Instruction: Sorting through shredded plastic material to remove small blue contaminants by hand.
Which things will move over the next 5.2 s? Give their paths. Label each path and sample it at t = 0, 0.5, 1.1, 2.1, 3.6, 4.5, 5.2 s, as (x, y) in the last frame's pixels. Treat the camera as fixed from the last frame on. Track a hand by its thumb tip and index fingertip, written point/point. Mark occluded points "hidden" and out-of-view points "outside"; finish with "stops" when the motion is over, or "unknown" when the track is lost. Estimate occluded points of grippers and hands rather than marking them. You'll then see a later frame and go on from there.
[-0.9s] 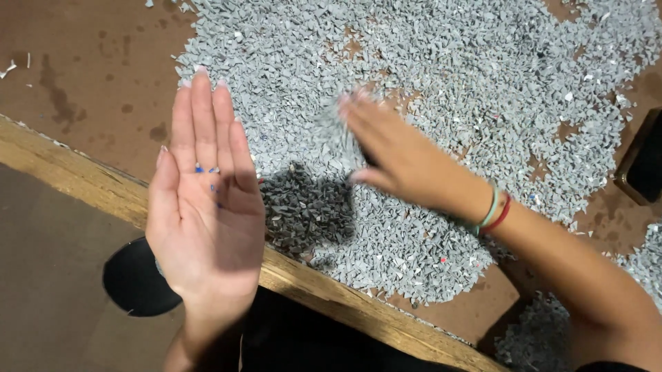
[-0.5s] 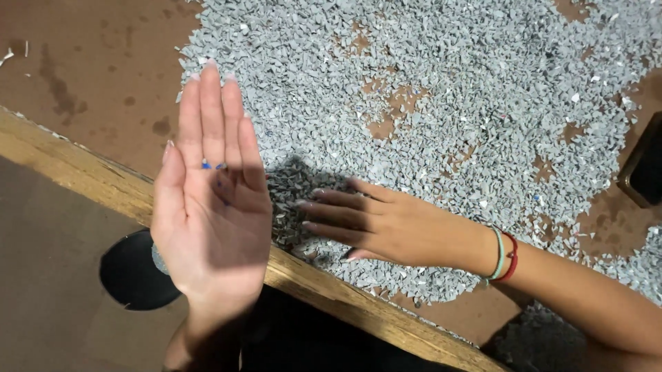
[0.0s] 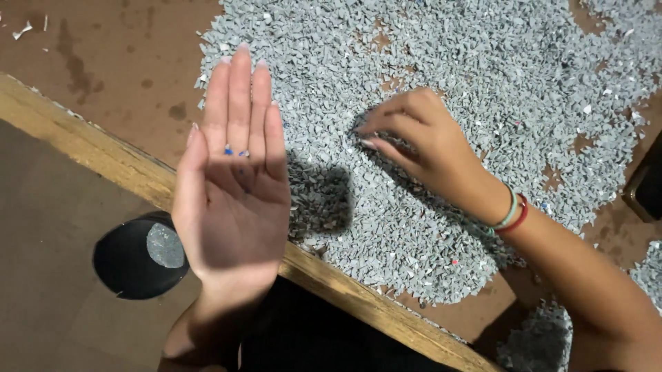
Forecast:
small blue plastic bits: (238, 161) (223, 160) stops
left hand: (195, 134)/(226, 67) (178, 136)/(207, 64) (174, 140)/(202, 66) (173, 138)/(205, 64) (175, 136)/(206, 67) stops
right hand: (369, 149)/(365, 132) (350, 141)/(354, 131) (384, 127)/(383, 123) (353, 144)/(360, 132) (358, 145)/(360, 134) (358, 151)/(365, 133) (364, 137)/(366, 126)

